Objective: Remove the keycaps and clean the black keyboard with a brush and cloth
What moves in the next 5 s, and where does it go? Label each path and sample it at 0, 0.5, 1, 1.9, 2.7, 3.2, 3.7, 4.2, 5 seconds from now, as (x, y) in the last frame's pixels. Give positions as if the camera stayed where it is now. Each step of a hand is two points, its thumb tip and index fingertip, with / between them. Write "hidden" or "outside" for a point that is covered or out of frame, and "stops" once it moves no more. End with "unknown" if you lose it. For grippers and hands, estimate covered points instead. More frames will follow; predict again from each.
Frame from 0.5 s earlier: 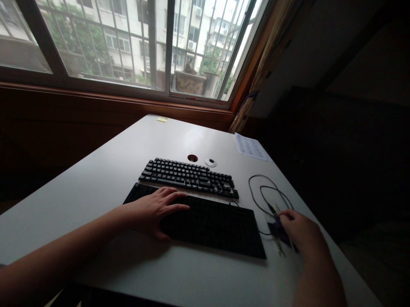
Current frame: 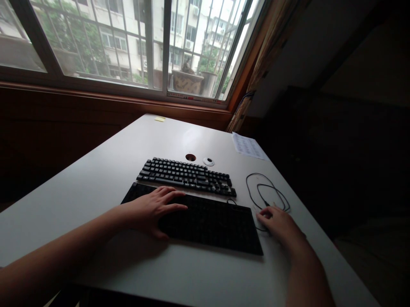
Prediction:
left hand: (164, 238)/(188, 209) (164, 238)/(187, 209) (164, 237)/(188, 210) (165, 238)/(188, 211) (167, 238)/(187, 209) (152, 153)/(153, 154) (156, 158)/(156, 157) stops
right hand: (258, 214)/(261, 218) (278, 198)/(278, 199) (269, 202)/(272, 206) (248, 201)/(247, 202) (240, 204)/(239, 209) stops

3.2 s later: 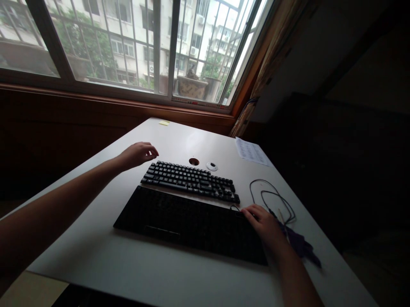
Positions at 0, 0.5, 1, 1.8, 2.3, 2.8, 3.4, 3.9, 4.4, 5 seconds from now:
black keycap: hidden (157, 160) (158, 161) (158, 161) (153, 162) (149, 189) stops
left hand: (157, 156)/(157, 157) (160, 161)/(159, 161) (159, 160)/(159, 160) (159, 159)/(159, 160) (155, 163)/(155, 162) (147, 190)/(150, 189) stops

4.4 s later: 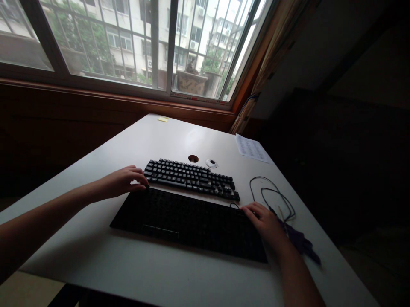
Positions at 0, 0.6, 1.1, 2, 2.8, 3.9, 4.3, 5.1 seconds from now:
black keycap: (147, 188) (147, 188) (147, 187) hidden (143, 187) (142, 188) (138, 186) (137, 187)
left hand: (145, 188)/(147, 187) (146, 189)/(148, 189) (143, 188)/(147, 183) (139, 180)/(140, 182) (142, 190)/(145, 186) (143, 190)/(146, 187) (136, 188)/(143, 186) (135, 189)/(138, 185)
right hand: (244, 210)/(242, 214) (244, 209)/(241, 214) (245, 209)/(242, 213) (222, 208)/(218, 205) (147, 208)/(147, 189) (147, 207)/(145, 188) stops

